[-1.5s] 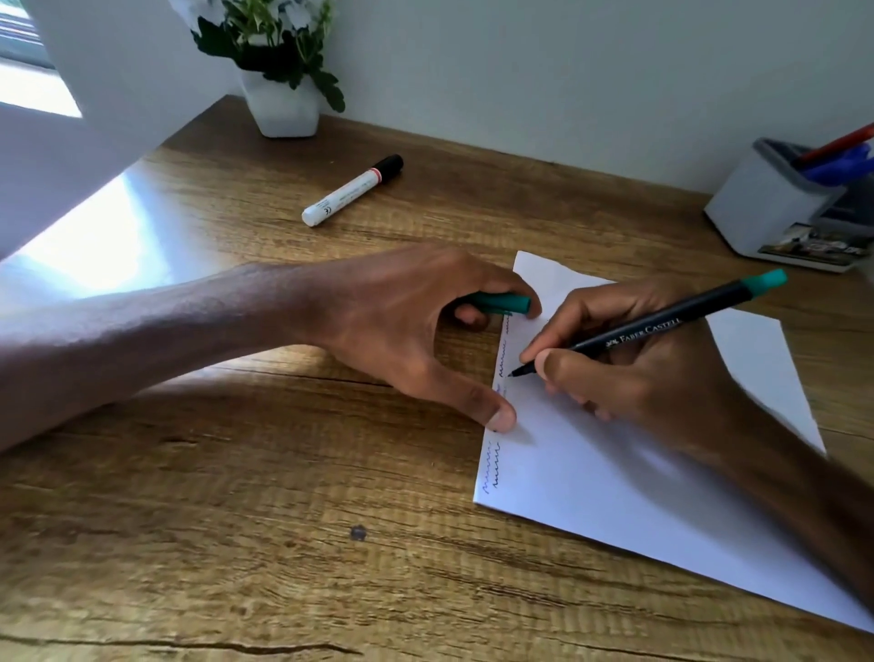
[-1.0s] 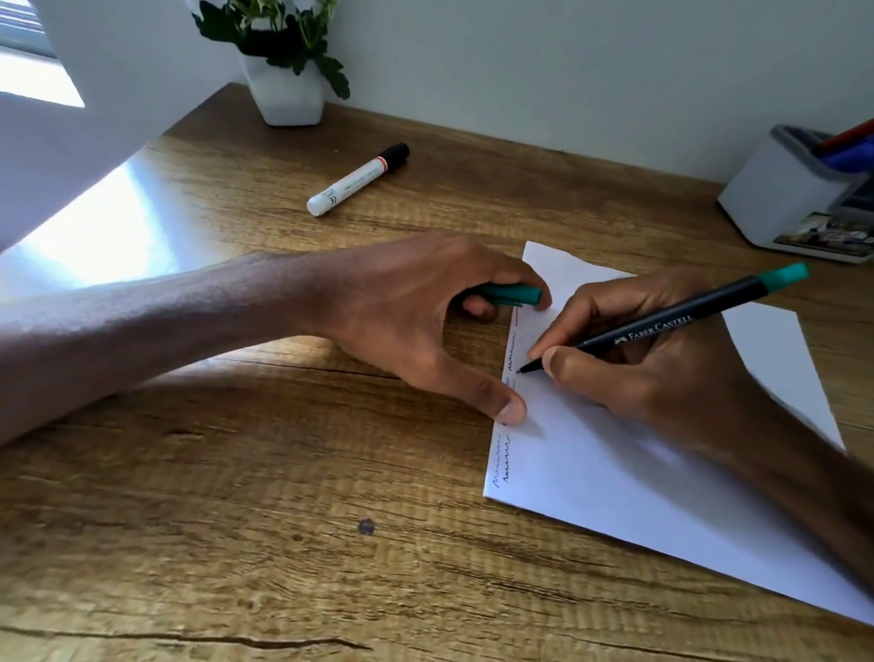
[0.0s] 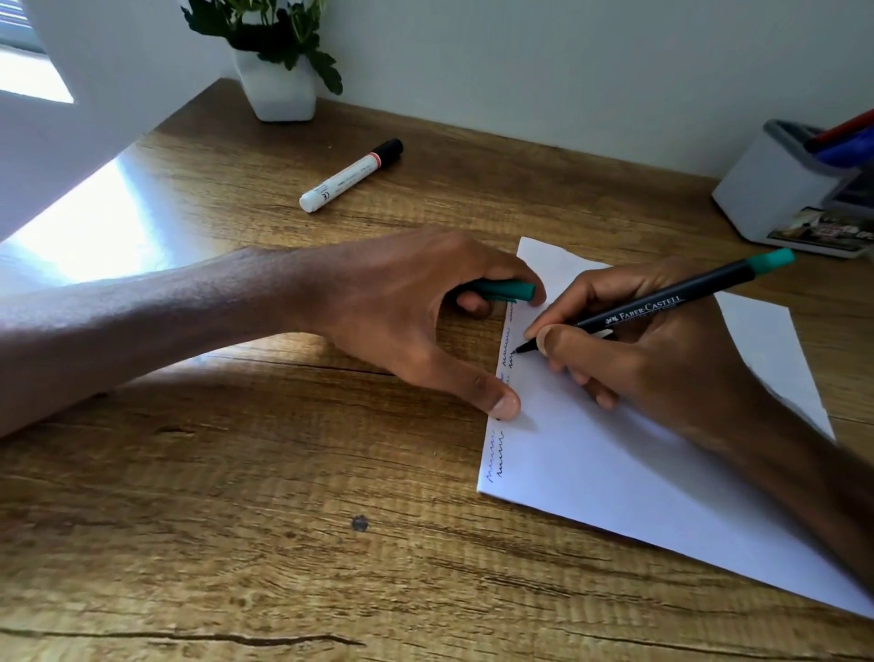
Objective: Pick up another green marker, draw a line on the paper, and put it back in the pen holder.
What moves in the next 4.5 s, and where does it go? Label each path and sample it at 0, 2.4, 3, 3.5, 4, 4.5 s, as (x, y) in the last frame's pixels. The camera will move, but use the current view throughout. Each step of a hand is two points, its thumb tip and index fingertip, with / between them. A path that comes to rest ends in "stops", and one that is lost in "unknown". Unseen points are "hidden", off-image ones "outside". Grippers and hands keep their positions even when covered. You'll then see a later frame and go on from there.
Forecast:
black and green marker: (654, 303) (723, 257) (661, 258) (670, 229) (769, 176) outside
green marker cap: (503, 289) (516, 253) (546, 256) (563, 231) (707, 135) outside
left hand: (538, 405)/(566, 292) (509, 258)/(526, 253) (530, 253)/(553, 255) (548, 238)/(564, 234) (719, 158)/(709, 145) (714, 318)/(741, 301)
right hand: (537, 328)/(537, 338) (622, 239)/(590, 239) (584, 265)/(584, 248) (618, 247)/(613, 212) (720, 196)/(730, 168) outside

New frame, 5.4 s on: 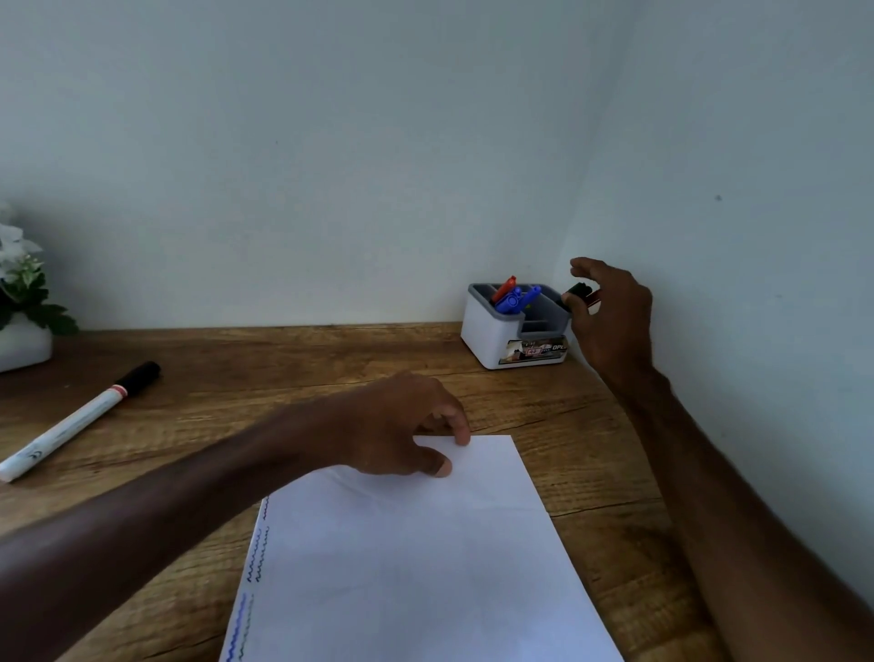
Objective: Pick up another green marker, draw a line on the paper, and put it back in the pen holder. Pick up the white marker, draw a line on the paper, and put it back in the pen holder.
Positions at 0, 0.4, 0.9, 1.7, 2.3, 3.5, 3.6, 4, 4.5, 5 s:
white marker: (79, 420) (79, 420) (79, 420) (228, 421) (340, 436) (323, 463) (282, 447) (343, 432) (335, 444) (330, 479)
black marker cap: (138, 378) (138, 378) (187, 375) (288, 368) (342, 353) (315, 438) (283, 430) (226, 415) (250, 433) (256, 442)
left hand: (453, 460)/(475, 432) (454, 459)/(466, 433) (198, 405)/(191, 372) (266, 420)/(249, 400) (263, 432)/(256, 404) (265, 463)/(289, 402) (261, 453)/(278, 406) (241, 431)/(220, 454) (253, 562)/(273, 456) (266, 571)/(273, 461)
right hand: (567, 300)/(579, 264) (528, 290)/(523, 274) (334, 406)/(320, 401) (289, 405)/(287, 427) (335, 373)/(308, 393) (265, 452)/(259, 433) (290, 430)/(284, 428) (347, 421)/(296, 392) (316, 452)/(293, 456) (278, 525)/(288, 512)

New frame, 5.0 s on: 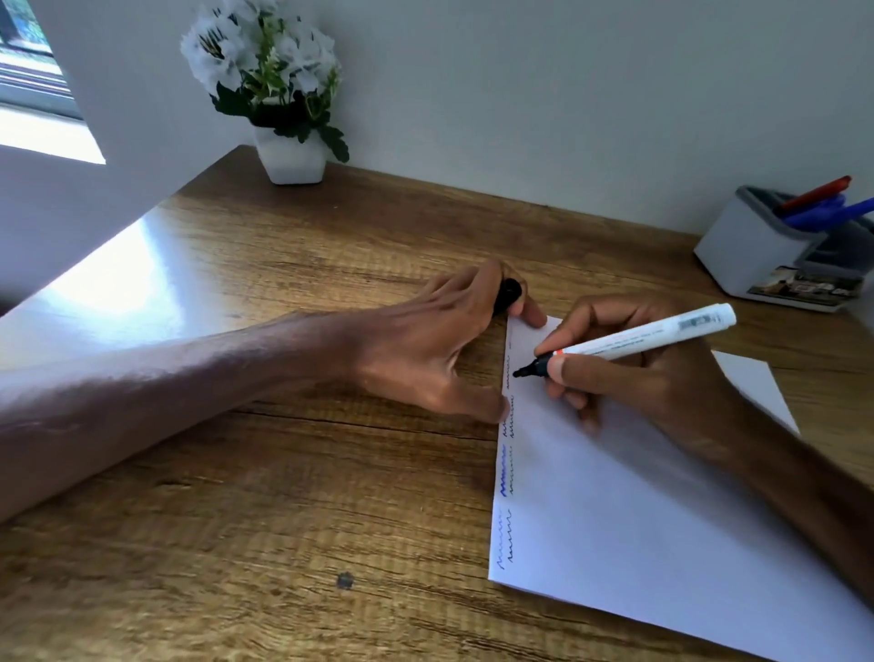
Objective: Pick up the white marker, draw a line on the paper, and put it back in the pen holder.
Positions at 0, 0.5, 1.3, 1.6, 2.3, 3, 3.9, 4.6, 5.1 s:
white marker: (628, 341) (628, 343) (617, 341) (617, 338) (613, 330) (614, 319) (660, 281) (614, 283) (604, 279)
black marker cap: (507, 293) (507, 295) (506, 296) (507, 297) (507, 297) (506, 297) (501, 278) (522, 286) (524, 287)
left hand: (517, 406)/(533, 313) (519, 405)/(526, 315) (515, 408)/(532, 316) (515, 408)/(529, 317) (515, 405)/(528, 318) (516, 404)/(528, 318) (506, 297)/(528, 279) (531, 288)/(544, 299) (527, 280)/(547, 315)
right hand: (536, 371)/(543, 363) (541, 373)/(544, 375) (531, 372)/(538, 373) (533, 366)/(540, 368) (534, 350)/(541, 355) (535, 337)/(546, 345) (604, 274)/(589, 264) (594, 281)/(579, 275) (585, 290)/(572, 266)

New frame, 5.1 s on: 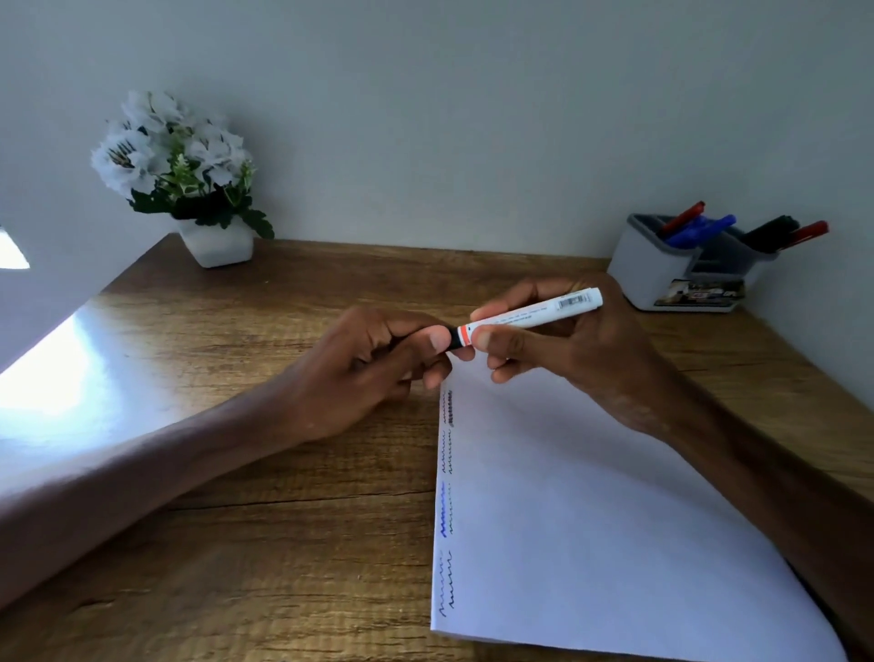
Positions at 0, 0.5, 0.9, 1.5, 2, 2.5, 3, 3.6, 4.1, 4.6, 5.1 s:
white marker: (512, 321) (546, 290) (708, 200) (829, 153) (705, 209) (706, 208) (695, 216) stops
black marker cap: (444, 338) (497, 255) (746, 152) outside (731, 196) (732, 191) (709, 204) stops
white sheet of paper: (594, 500) (594, 500) (594, 500) (594, 500) (594, 500) (594, 500) (594, 500) (580, 471) (564, 466) (552, 496) (556, 494)
left hand: (440, 334)/(465, 363) (526, 261)/(519, 270) (616, 354)/(612, 324) (600, 389)/(600, 366) (601, 387)/(598, 366) (602, 387)/(600, 364) (602, 388)/(601, 365) (603, 383)/(613, 370) (589, 369)/(604, 350) (482, 336)/(498, 329) (492, 382)/(499, 374)
right hand: (488, 337)/(479, 316) (545, 304)/(545, 276) (676, 217)/(749, 124) outside (743, 191)/(721, 182) (754, 183)/(747, 159) (734, 197)/(717, 179) (791, 177)/(770, 159) (629, 374)/(610, 374) (547, 473)/(632, 418) (545, 467)/(642, 395)

